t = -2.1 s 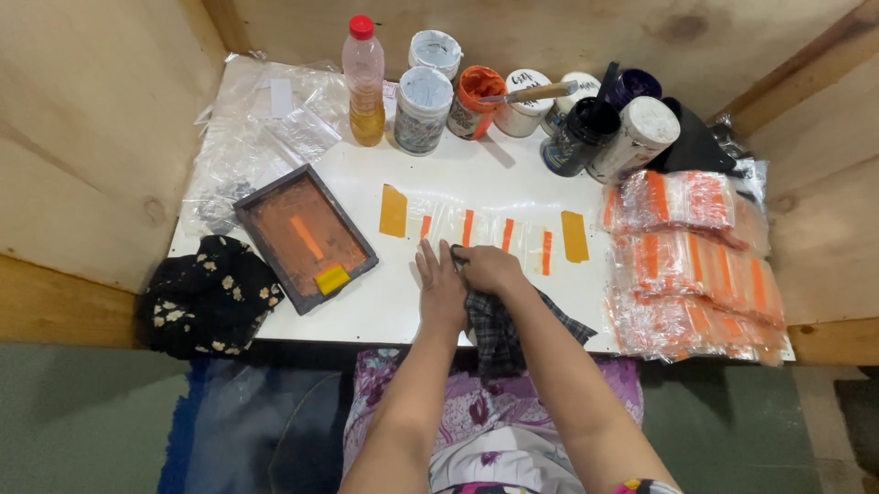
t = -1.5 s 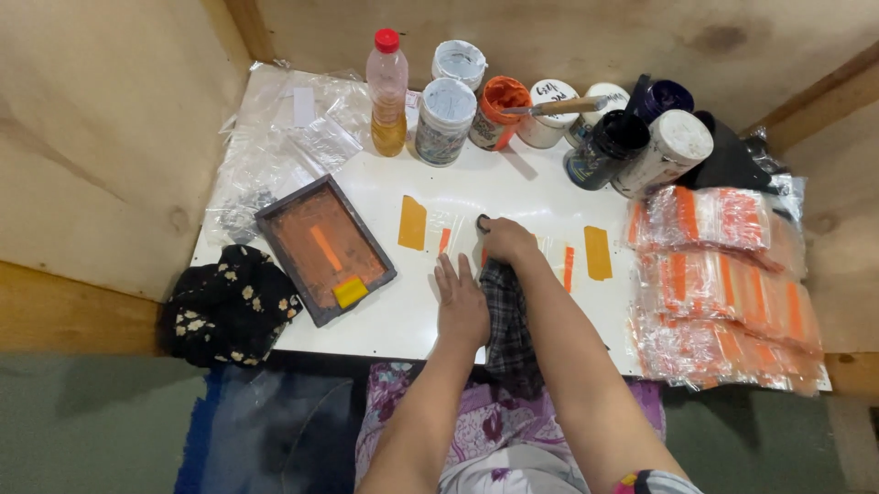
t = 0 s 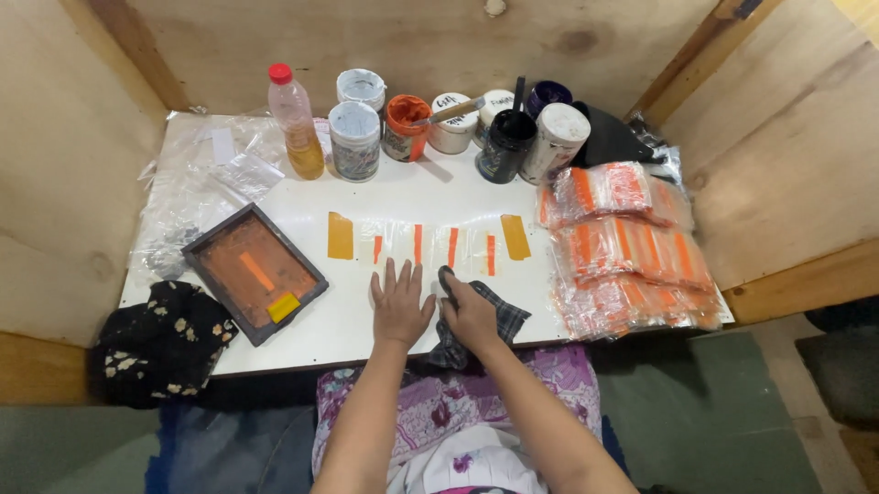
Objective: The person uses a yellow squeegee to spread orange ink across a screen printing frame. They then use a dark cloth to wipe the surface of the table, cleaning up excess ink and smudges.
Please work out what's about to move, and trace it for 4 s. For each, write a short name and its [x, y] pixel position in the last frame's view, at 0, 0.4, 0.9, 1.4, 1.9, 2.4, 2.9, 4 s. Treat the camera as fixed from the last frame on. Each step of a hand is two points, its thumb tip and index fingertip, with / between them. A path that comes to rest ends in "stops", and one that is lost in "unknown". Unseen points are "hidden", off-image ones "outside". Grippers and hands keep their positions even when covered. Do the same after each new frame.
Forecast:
dark plaid cloth: [478, 321] [469, 315] [519, 323] [530, 315] [524, 309] [525, 319] [529, 318] [533, 310]
left hand: [435, 295]/[420, 266] [426, 291]/[419, 270] [462, 300]/[448, 274] [507, 311]/[487, 272] [495, 305]/[476, 275] [501, 313]/[488, 278] [501, 318]/[490, 286] [506, 316]/[483, 281]
right hand: [445, 302]/[444, 273] [428, 295]/[429, 285] [501, 293]/[505, 289] [512, 286]/[512, 262] [503, 277]/[502, 258] [507, 279]/[503, 263] [483, 293]/[478, 282] [528, 264]/[525, 258]

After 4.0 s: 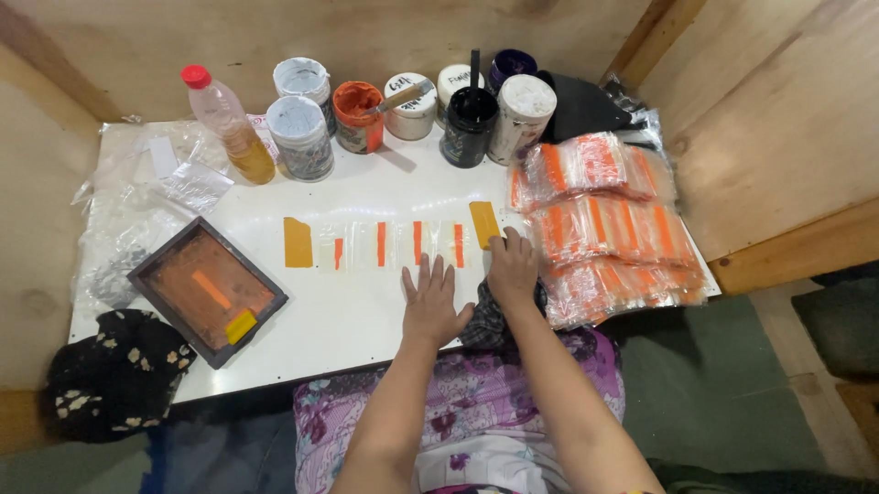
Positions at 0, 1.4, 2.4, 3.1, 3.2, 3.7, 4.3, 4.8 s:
dark plaid cloth: [494, 316] [494, 316] [494, 316] [506, 289] [497, 286] [436, 289] [442, 240] [414, 191]
clear plastic strip with orange stripes: [400, 244] [395, 238] [602, 230] [599, 234] [600, 232] hidden hidden hidden
left hand: [474, 306]/[450, 270] [319, 264]/[320, 267] [521, 233]/[517, 233] [527, 310]/[518, 277] [512, 313]/[506, 282] [446, 301]/[436, 267] [449, 251]/[445, 220] [420, 202]/[417, 174]
right hand: [498, 248]/[494, 242] [464, 253]/[465, 252] [686, 240]/[687, 237] [605, 231]/[611, 213] [564, 233]/[566, 218] [446, 285]/[435, 258] [450, 242]/[455, 219] [423, 191]/[427, 172]

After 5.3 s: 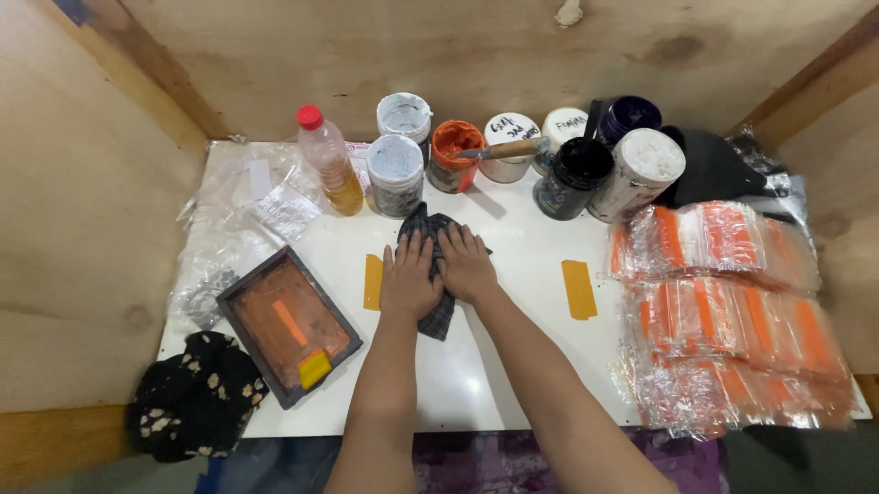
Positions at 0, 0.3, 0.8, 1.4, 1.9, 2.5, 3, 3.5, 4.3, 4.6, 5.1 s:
dark plaid cloth: [434, 263] [418, 282] [424, 321] [421, 356] [484, 338] [521, 328] [521, 318] [474, 333] [484, 330] [479, 321] [479, 321]
left hand: [439, 277]/[430, 240] [425, 296]/[408, 262] [429, 340]/[413, 301] [427, 380]/[411, 335] [492, 361]/[481, 319] [525, 347]/[528, 308] [529, 337]/[526, 301] [470, 299]/[473, 301] [479, 289]/[475, 313] [469, 294]/[472, 300] [472, 298]/[478, 297]
right hand: [440, 258]/[440, 234] [423, 277]/[419, 252] [429, 317]/[426, 288] [426, 355]/[424, 323] [493, 341]/[493, 311] [529, 331]/[538, 304] [529, 319]/[537, 293] [474, 335]/[466, 316] [482, 330]/[477, 316] [477, 334]/[476, 312] [480, 320]/[482, 315]

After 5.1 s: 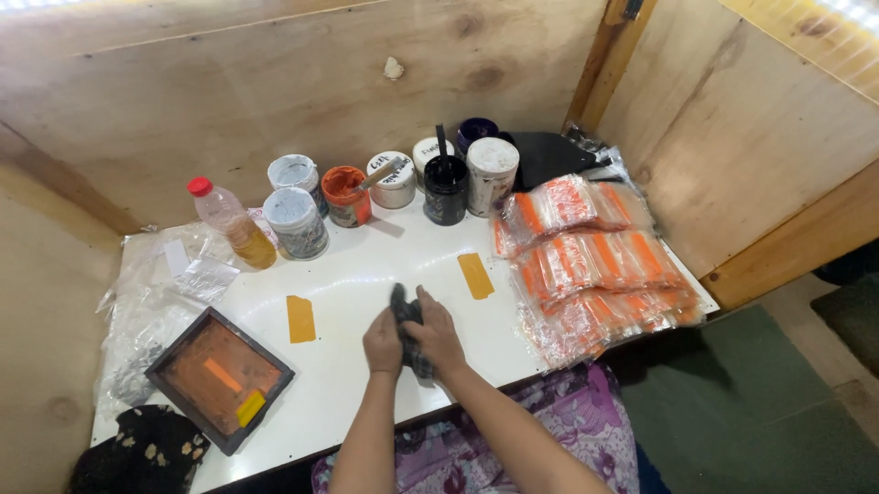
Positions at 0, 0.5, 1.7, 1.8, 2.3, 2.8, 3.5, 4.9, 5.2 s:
dark plaid cloth: [409, 331] [404, 326] [429, 323] [432, 320] [422, 288] [414, 322] [425, 272] [335, 298] [351, 315]
left hand: [389, 307]/[399, 307] [377, 302]/[391, 302] [441, 322]/[404, 291] [443, 325]/[416, 295] [369, 301]/[374, 291] [417, 331]/[400, 316] [425, 278]/[417, 261] [338, 307]/[324, 290] [355, 329]/[340, 309]
right hand: [408, 329]/[410, 324] [401, 336]/[403, 326] [443, 309]/[441, 293] [441, 310]/[437, 298] [474, 264]/[466, 251] [421, 328]/[416, 307] [431, 274]/[434, 254] [342, 299]/[338, 279] [360, 320]/[354, 299]

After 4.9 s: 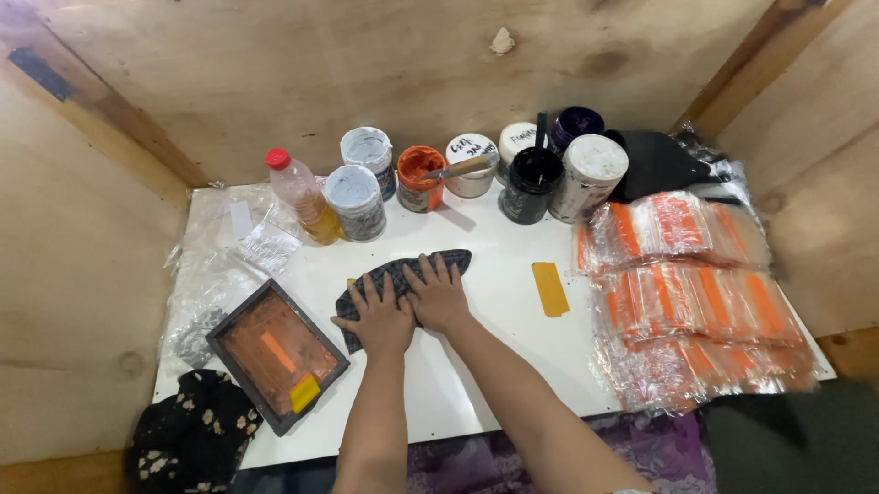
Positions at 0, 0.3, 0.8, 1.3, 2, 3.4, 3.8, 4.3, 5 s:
dark plaid cloth: [400, 288] [415, 311] [482, 340] [516, 357] [522, 328] [429, 302] [441, 333] [457, 367] [459, 370]
left hand: [401, 299]/[387, 277] [418, 326]/[403, 301] [484, 358]/[471, 326] [534, 399]/[504, 339] [546, 376]/[514, 310] [453, 336]/[418, 291] [461, 365]/[432, 324] [475, 401]/[456, 360] [474, 403]/[455, 361]
right hand: [409, 292]/[405, 269] [426, 320]/[421, 295] [494, 353]/[491, 324] [523, 372]/[525, 341] [526, 340]/[530, 312] [436, 311]/[435, 284] [450, 345]/[449, 317] [470, 377]/[475, 354] [471, 384]/[468, 347]

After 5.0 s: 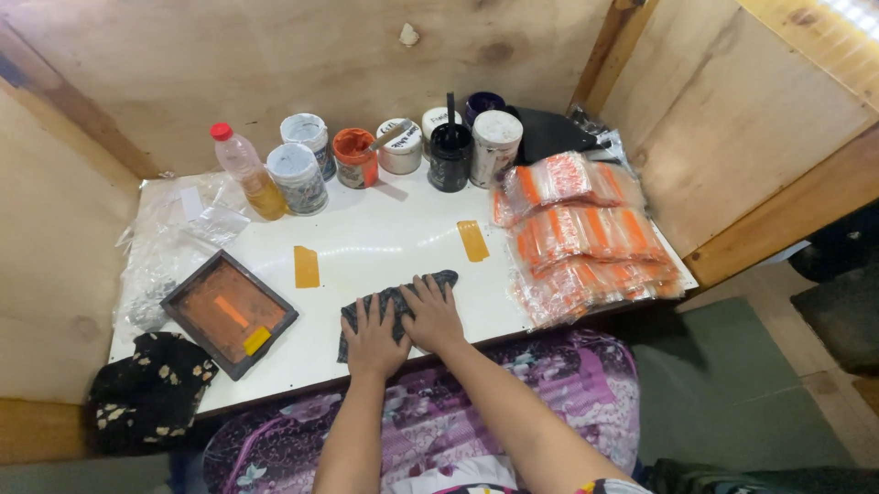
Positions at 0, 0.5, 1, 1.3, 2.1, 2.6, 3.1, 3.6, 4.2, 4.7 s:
dark plaid cloth: [394, 307] [394, 307] [393, 307] [395, 302] [388, 251] [386, 255] [384, 268] stops
left hand: [408, 333]/[392, 304] [409, 333]/[392, 302] [409, 333]/[392, 302] [411, 326]/[390, 296] [414, 272]/[383, 242] [406, 276]/[383, 253] [396, 288]/[383, 269] [402, 292]/[383, 273] [403, 294]/[372, 265] [404, 300]/[370, 263]
right hand: [404, 316]/[401, 289] [404, 315]/[402, 290] [404, 315]/[403, 290] [402, 311]/[397, 282] [395, 261]/[395, 236] [393, 258]/[391, 233] [394, 273]/[395, 249] [395, 279]/[397, 254] stops

